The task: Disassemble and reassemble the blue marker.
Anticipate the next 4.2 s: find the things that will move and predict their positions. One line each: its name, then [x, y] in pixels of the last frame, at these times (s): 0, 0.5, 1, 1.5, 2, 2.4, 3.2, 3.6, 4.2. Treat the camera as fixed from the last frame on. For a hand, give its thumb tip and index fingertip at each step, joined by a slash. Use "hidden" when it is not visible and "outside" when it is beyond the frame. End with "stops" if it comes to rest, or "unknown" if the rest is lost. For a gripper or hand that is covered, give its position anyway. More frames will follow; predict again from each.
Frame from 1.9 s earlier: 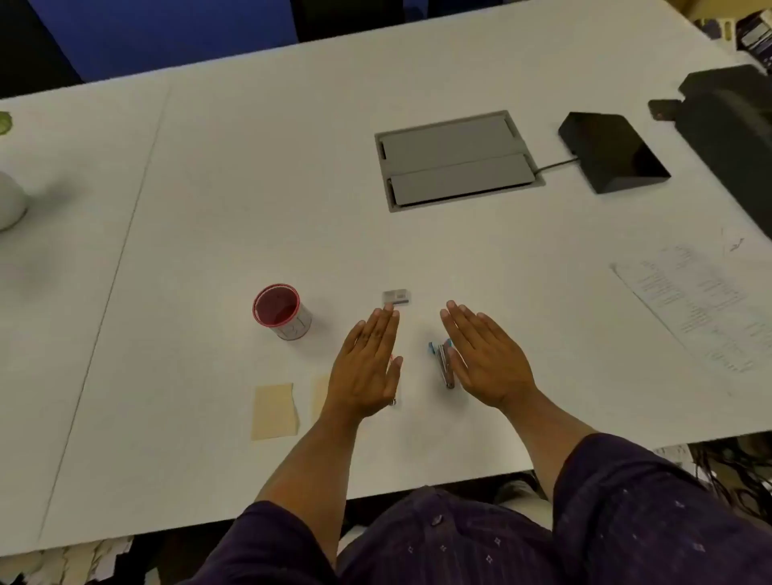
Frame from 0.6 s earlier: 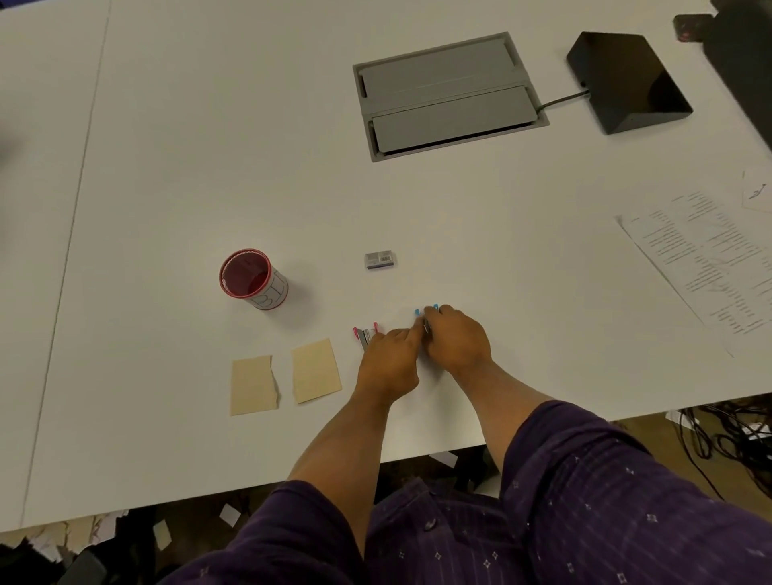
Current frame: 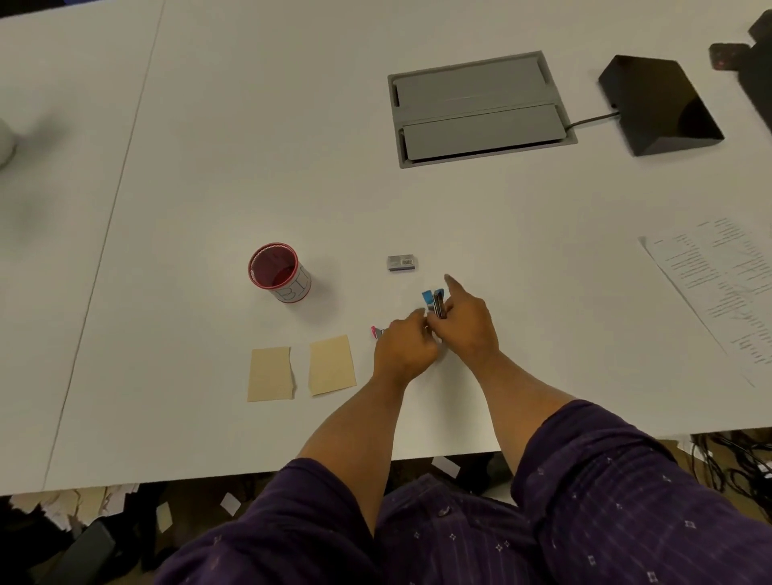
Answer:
blue-tipped metal stapler: [435, 309] [431, 294] [423, 316] [411, 307] [398, 307] [396, 297] [382, 286] [386, 289] [375, 309]
left hand: [430, 329]/[429, 318] [438, 303]/[442, 305] [431, 329]/[426, 317] [421, 317]/[407, 306] [391, 281]/[401, 290] [386, 271]/[397, 277] [345, 292]/[353, 284] [348, 275]/[353, 288] [404, 287]/[395, 309]
right hand: [429, 313]/[450, 277] [427, 286]/[433, 281] [420, 310]/[422, 300] [409, 297]/[406, 301] [402, 280]/[393, 294] [407, 271]/[404, 283] [433, 279]/[420, 283] [437, 287]/[426, 284] [413, 289]/[405, 295]

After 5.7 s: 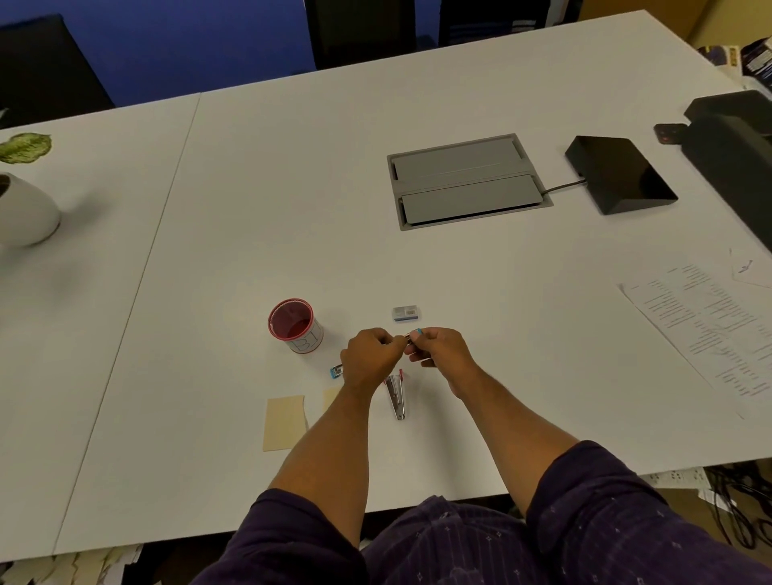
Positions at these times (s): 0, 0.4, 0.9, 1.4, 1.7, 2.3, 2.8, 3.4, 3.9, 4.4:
blue-tipped metal stapler: [381, 353] [389, 351] [400, 346] [402, 348] [402, 343] [392, 336] [404, 324] [408, 324] [411, 324] [386, 310]
left hand: [399, 337]/[398, 352] [400, 340]/[403, 342] [400, 335]/[403, 343] [399, 349]/[395, 345] [382, 357]/[390, 353] [385, 352]/[393, 339] [406, 331]/[407, 316] [414, 330]/[411, 315] [402, 319]/[395, 319] [378, 329]/[388, 321]
right hand: [415, 333]/[406, 341] [418, 331]/[409, 340] [426, 327]/[417, 336] [430, 324]/[425, 333] [424, 319]/[423, 322] [418, 294]/[412, 307] [426, 311]/[419, 320] [424, 313]/[418, 322] [426, 310]/[419, 321] [386, 289]/[389, 295]

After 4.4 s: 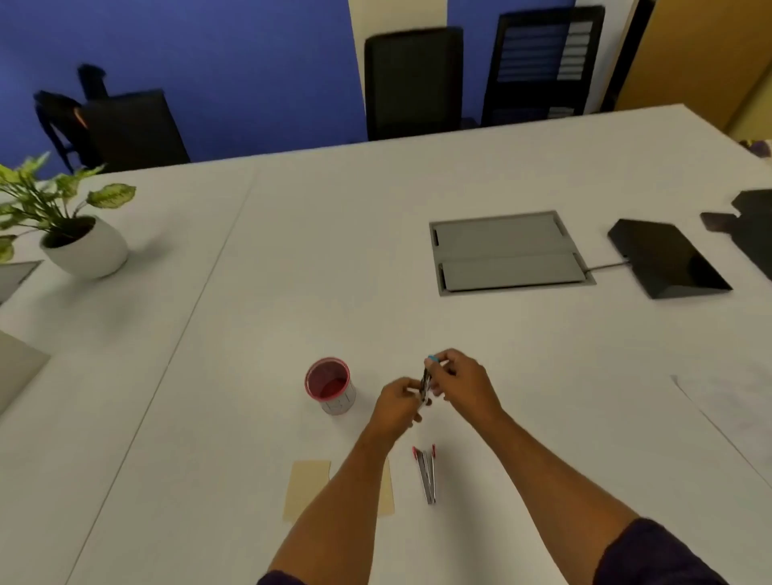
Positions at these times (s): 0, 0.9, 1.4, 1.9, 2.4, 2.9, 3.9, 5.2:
blue-tipped metal stapler: [426, 382] [432, 405] [430, 407] [432, 403] [439, 409] [436, 408] stops
left hand: [415, 401]/[426, 393] [419, 417]/[424, 400] [411, 415]/[419, 409] [413, 404]/[415, 408] [415, 415]/[417, 409] [413, 414]/[414, 409] [403, 418]/[406, 414] [420, 437]/[428, 432]
right hand: [428, 361]/[430, 368] [445, 416]/[443, 409] [448, 408]/[444, 404] [454, 404]/[450, 407] [467, 406]/[459, 409] [466, 399]/[464, 400] [467, 422]/[464, 415] [434, 432]/[425, 431]

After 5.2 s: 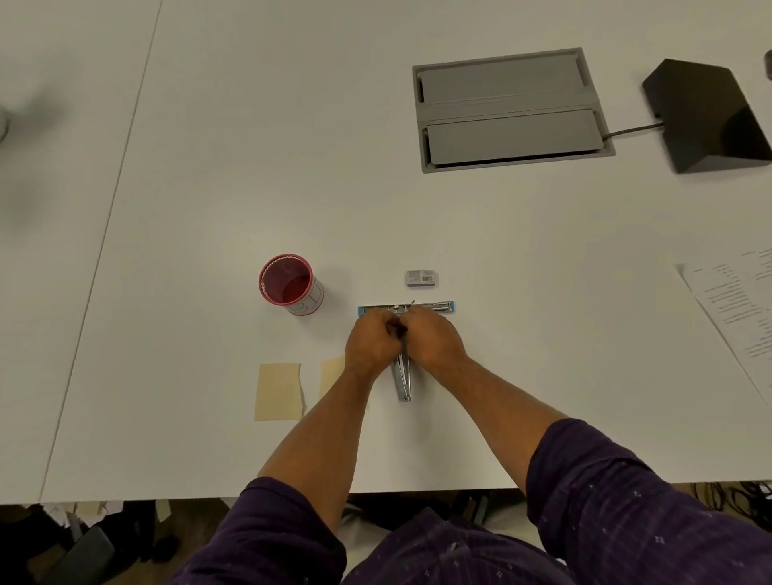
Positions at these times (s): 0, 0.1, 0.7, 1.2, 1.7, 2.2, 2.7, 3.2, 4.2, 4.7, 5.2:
left hand: [396, 339]/[405, 332] [393, 340]/[404, 332] [319, 302]/[327, 289] [295, 297]/[298, 289] [295, 300]/[294, 293] [332, 285]/[334, 281] [396, 273]/[397, 264] [413, 287]/[410, 261] [407, 289]/[404, 273] [402, 289]/[398, 272] [401, 290]/[396, 273]
right hand: [411, 332]/[402, 330] [410, 331]/[400, 329] [334, 294]/[326, 291] [300, 279]/[294, 277] [305, 277]/[295, 271] [346, 279]/[337, 276] [421, 276]/[414, 262] [427, 285]/[426, 269] [424, 292]/[425, 273] [423, 286]/[428, 271] [429, 277]/[429, 272]

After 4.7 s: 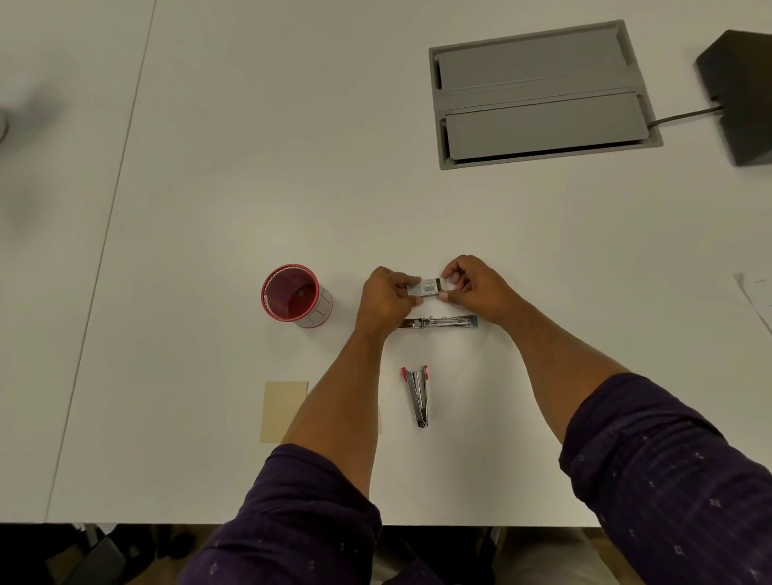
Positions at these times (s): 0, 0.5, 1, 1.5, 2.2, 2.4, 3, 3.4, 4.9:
right hand: [441, 298]/[447, 281] [448, 288]/[448, 282] [452, 286]/[443, 268] [446, 288]/[449, 287] [441, 285]/[440, 280] [441, 285]/[440, 284] [452, 278]/[448, 281] [461, 279]/[457, 281] [456, 288]/[455, 279]

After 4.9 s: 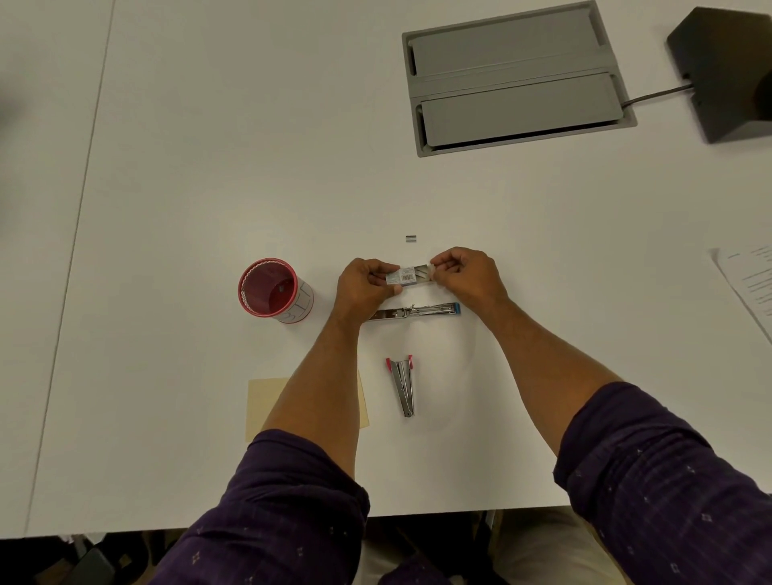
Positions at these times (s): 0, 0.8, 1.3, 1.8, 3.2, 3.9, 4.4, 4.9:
blue-tipped metal stapler: [409, 311] [409, 311] [409, 311] [409, 311] [409, 311] [421, 314] [417, 318] [415, 328]
left hand: [400, 291]/[392, 272] [399, 291]/[395, 273] [400, 292]/[396, 273] [401, 295]/[398, 276] [404, 271]/[414, 265] [415, 313]/[411, 300] [404, 323]/[409, 311] [398, 340]/[405, 326]
right hand: [437, 276]/[436, 267] [427, 279]/[430, 269] [420, 282]/[422, 283] [420, 286]/[421, 288] [426, 269]/[415, 268] [441, 301]/[431, 294] [446, 317]/[435, 313] [444, 321]/[437, 317]

